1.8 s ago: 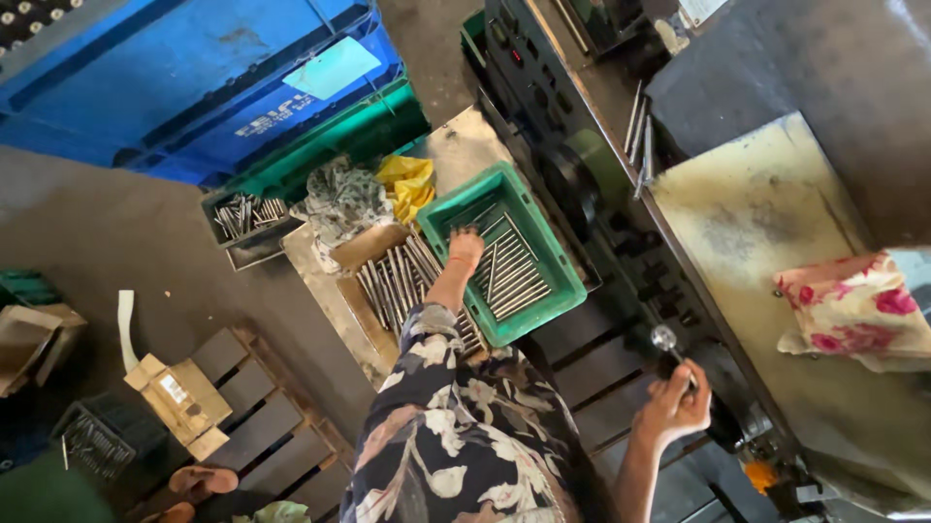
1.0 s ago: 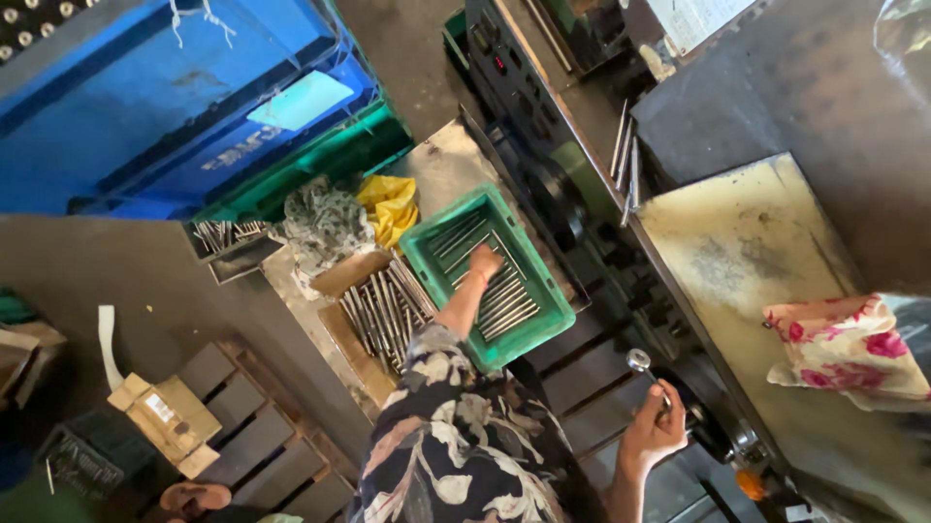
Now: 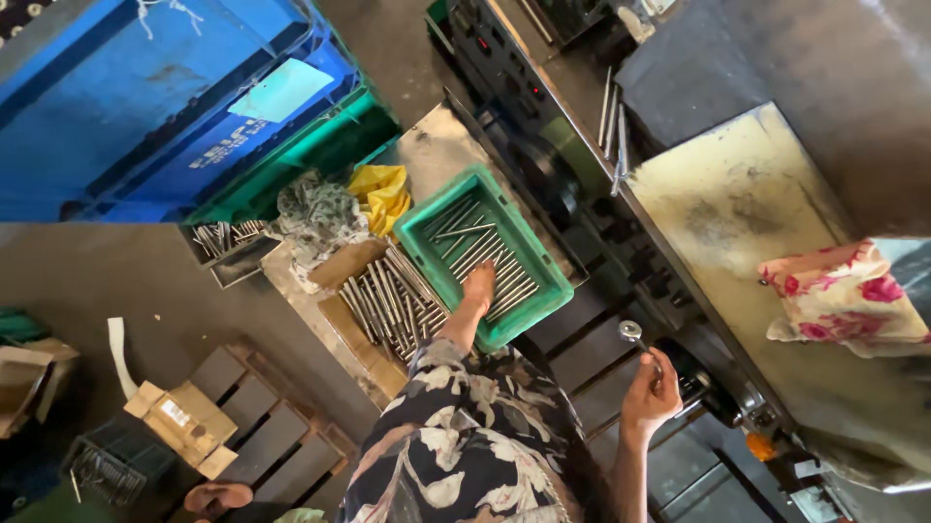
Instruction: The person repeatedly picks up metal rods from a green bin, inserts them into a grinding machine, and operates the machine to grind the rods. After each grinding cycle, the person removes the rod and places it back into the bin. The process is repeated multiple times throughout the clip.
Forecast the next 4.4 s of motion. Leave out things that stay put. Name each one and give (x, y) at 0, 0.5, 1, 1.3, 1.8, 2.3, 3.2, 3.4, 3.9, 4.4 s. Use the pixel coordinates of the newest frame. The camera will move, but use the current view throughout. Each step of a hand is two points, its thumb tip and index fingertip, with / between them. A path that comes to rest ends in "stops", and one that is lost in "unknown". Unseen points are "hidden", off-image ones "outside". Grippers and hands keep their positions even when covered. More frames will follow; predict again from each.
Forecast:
metal ring clamp with screw handle: (634, 336) (643, 352) (641, 350) (635, 338) (637, 351) (634, 358) (643, 362) (643, 375) (640, 376) (644, 368)
left hand: (490, 267)/(491, 262) (476, 255)/(478, 258) (466, 219)/(469, 206) (469, 248)/(472, 251) (501, 240)/(507, 229) (480, 210)/(482, 203) (493, 279)/(494, 276) (494, 280)/(497, 272) (509, 290)/(520, 258) (550, 288)/(553, 276)
right hand: (647, 356)/(654, 351) (656, 373)/(663, 368) (655, 371)/(664, 365) (650, 358)/(656, 353) (649, 373)/(656, 368) (645, 383)/(653, 378) (654, 387)/(661, 383) (655, 400)/(662, 396) (651, 401)/(660, 396) (655, 393)/(664, 389)

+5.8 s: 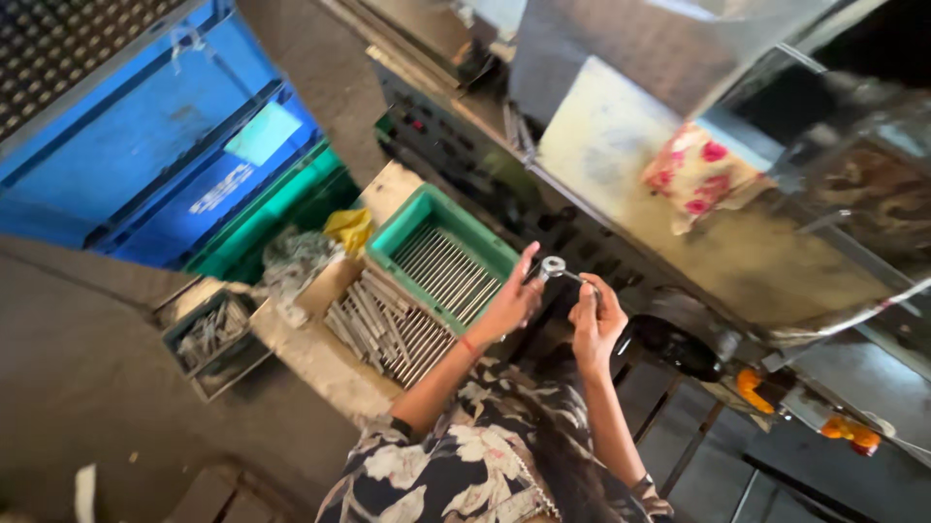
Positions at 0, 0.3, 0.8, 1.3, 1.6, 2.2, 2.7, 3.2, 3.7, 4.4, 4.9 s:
metal ring clamp with screw handle: (559, 269) (586, 267) (590, 263) (617, 282) (643, 278) (717, 231) (772, 81) (746, 71) (731, 53) (744, 41) (789, 18)
metal ring clamp with screw handle: hidden hidden hidden hidden hidden (769, 23) (769, 23) (769, 27) (763, 33) (737, 40) (842, 27)
steel rod: (801, 60) (801, 60) (801, 60) (801, 60) (801, 60) (801, 60) (801, 60) (782, 63) (780, 61) (762, 62) (825, 49)
steel rod: (527, 279) (563, 300) (579, 266) (605, 285) (628, 281) (668, 260) (771, 128) (742, 109) (738, 77) (767, 66) (807, 50)
left hand: (538, 284)/(537, 251) (586, 275)/(585, 257) (611, 278)/(602, 263) (644, 297)/(636, 284) (663, 295)/(658, 287) (738, 247)/(725, 243) (817, 73)/(799, 74) (780, 52)/(763, 52) (771, 50)/(741, 39) (773, 37)/(741, 32) (831, 59)/(819, 80)
right hand: (585, 288)/(582, 278) (612, 289)/(610, 280) (630, 287)/(617, 297) (641, 315)/(647, 302) (659, 326)/(645, 327) (734, 279)/(697, 291) outside outside outside outside (802, 412)/(785, 408)

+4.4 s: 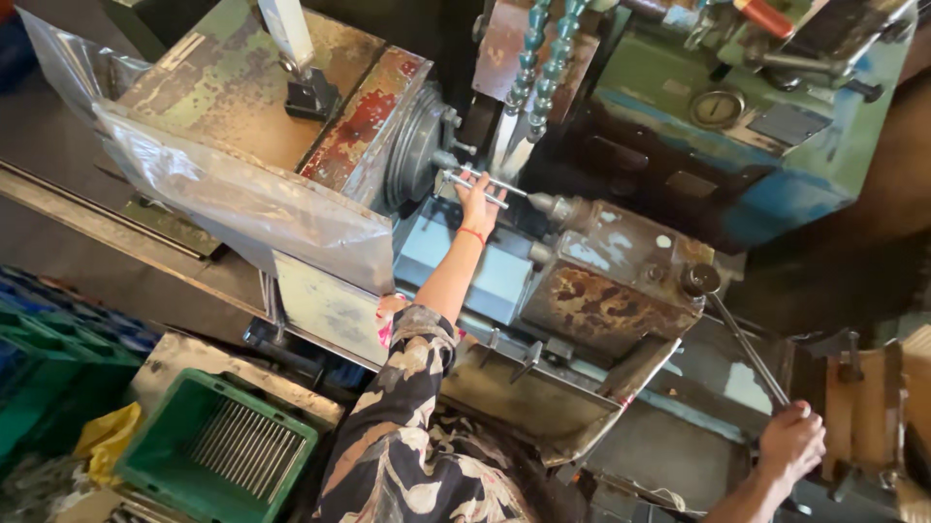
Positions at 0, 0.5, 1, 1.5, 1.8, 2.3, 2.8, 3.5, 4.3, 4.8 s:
metal ring clamp with screw handle: (448, 179) (478, 199) (333, 378) (239, 444) (218, 493) (191, 472) (300, 467) (346, 491) (276, 496) outside
steel rod: (479, 190) (480, 212) (334, 379) (242, 439) (207, 501) (205, 462) hidden hidden hidden hidden
steel rod: hidden hidden hidden hidden hidden hidden hidden hidden (292, 474) (297, 521)
long steel tailstock lever: (748, 349) (734, 365) stops
left hand: (488, 163)/(467, 157) (507, 203)/(507, 219) (363, 380)/(345, 375) (281, 405)/(283, 429) (252, 453)/(233, 477) (240, 420)/(247, 430) (299, 458)/(301, 457) (195, 483)/(194, 494) (303, 476)/(295, 440) (323, 522)/(307, 502)
right hand: (806, 396)/(800, 415) (631, 482)/(618, 480) (588, 455)/(570, 460) (310, 407)/(307, 423) (292, 424)/(294, 441) (243, 433)/(246, 425) (383, 445)/(387, 437) (409, 476)/(412, 468) (349, 467)/(345, 455) (375, 474)/(360, 478)

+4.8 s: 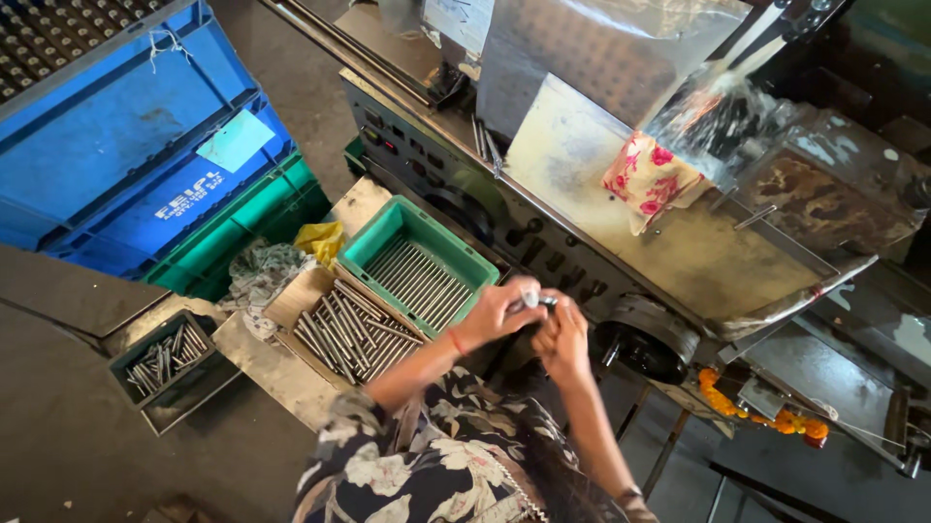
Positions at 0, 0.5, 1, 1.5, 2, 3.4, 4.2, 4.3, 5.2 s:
metal ring clamp with screw handle: (534, 298) (527, 278) (545, 294) (557, 287) (542, 299) (675, 158) hidden hidden hidden
steel rod: (521, 302) (493, 320) (537, 299) (532, 332) (521, 333) (640, 211) (690, 145) (687, 148) (684, 149)
left hand: (542, 309)/(534, 288) (543, 283)/(535, 283) (572, 305)/(562, 298) (576, 294)/(568, 291) (561, 306)/(553, 304) (688, 160)/(681, 162) (713, 81)/(684, 86) (714, 78)/(687, 85) (706, 85)/(687, 89)
right hand: (565, 302)/(548, 304) (551, 299)/(558, 295) (575, 320)/(576, 306) (581, 334)/(572, 342) (562, 337)/(556, 359) (898, 287)/(882, 290) outside outside outside

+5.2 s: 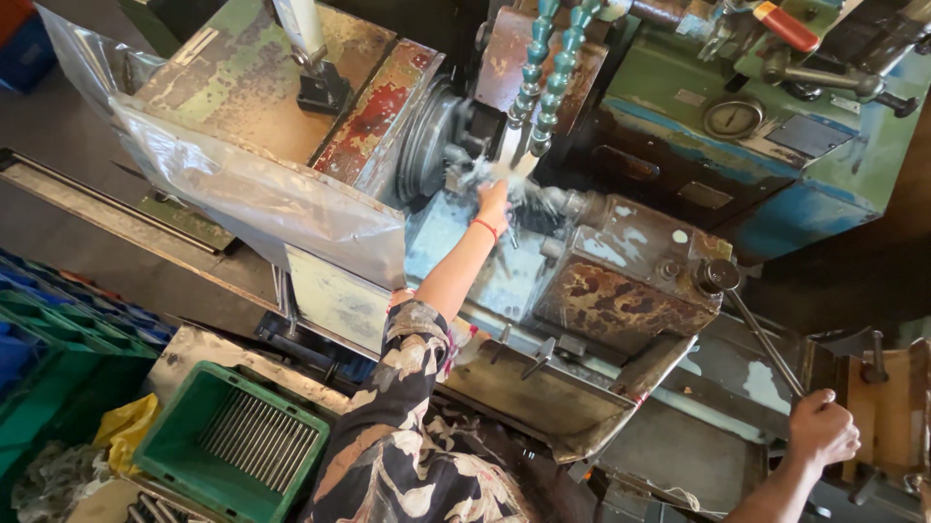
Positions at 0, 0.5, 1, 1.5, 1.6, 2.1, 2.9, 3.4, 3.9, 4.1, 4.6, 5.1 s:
metal ring clamp with screw handle: hidden hidden (483, 173) (504, 157) (500, 160) (483, 175) (474, 174) (471, 147) (341, 319) (304, 372) (244, 435) (231, 456)
metal ring clamp with screw handle: hidden hidden hidden (514, 154) (510, 157) (487, 169) (480, 165) (474, 168) (466, 171) hidden hidden hidden
steel rod: hidden hidden (504, 191) (524, 181) (520, 183) (509, 192) (497, 181) (495, 185) (338, 326) (302, 376) (240, 436) (222, 465)
steel rod: (511, 232) (510, 232) (514, 216) (535, 181) (532, 183) (518, 186) (508, 179) (515, 179) (515, 179) (515, 179) hidden hidden
long steel tailstock lever: (765, 343) (765, 343) (760, 346) (768, 342) (767, 341) (769, 340) (761, 348) (751, 355) stops
left hand: (510, 170)/(498, 171) (512, 164)/(508, 171) (512, 170)/(503, 163) (534, 162)/(518, 147) (531, 163)/(514, 148) (516, 165)/(496, 158) (505, 158)/(480, 151) (496, 154)/(489, 167) (366, 317)/(359, 333) (322, 367)/(305, 372) (263, 411)/(256, 442) (240, 433)/(235, 466)
right hand: (833, 388)/(820, 408) (834, 388)/(818, 409) (827, 394)/(812, 414) (843, 389)/(827, 406) (844, 389)/(826, 404) (852, 384)/(826, 406) (819, 393)/(810, 414) (685, 500)/(666, 491) (622, 490)/(608, 488) (512, 435)/(503, 437) (287, 418)/(283, 436) (277, 431)/(269, 438)

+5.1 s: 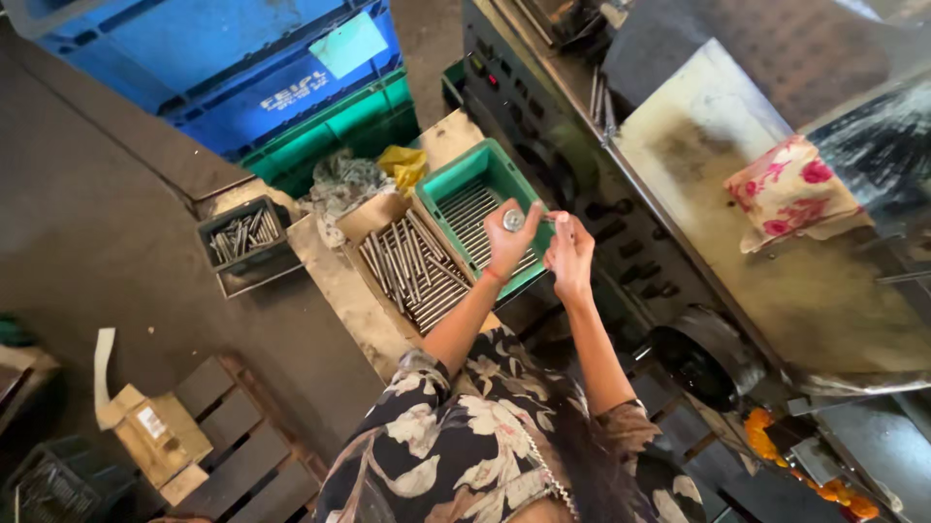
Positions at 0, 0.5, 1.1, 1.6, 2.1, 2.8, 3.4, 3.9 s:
metal ring clamp with screw handle: (518, 219) (561, 187) (645, 294) (614, 296) (585, 260) (606, 284) (618, 263) (631, 285)
steel rod: (512, 221) (549, 229) hidden hidden hidden hidden hidden hidden
steel rod: hidden hidden hidden hidden (544, 252) (585, 282) (565, 293) (609, 281)
left hand: (540, 203)/(520, 228) (562, 221)/(548, 225) (458, 275)/(459, 266) (462, 270)/(463, 267) (550, 251)/(557, 255) (608, 303)/(610, 275) (639, 275)/(630, 271) (657, 304)/(649, 292)
right hand: (563, 219)/(547, 223) (590, 202)/(586, 201) (668, 315)/(666, 312) (633, 313)/(635, 308) (611, 277)/(609, 271) (641, 297)/(620, 293) (645, 289)/(649, 283) (659, 321)/(660, 304)

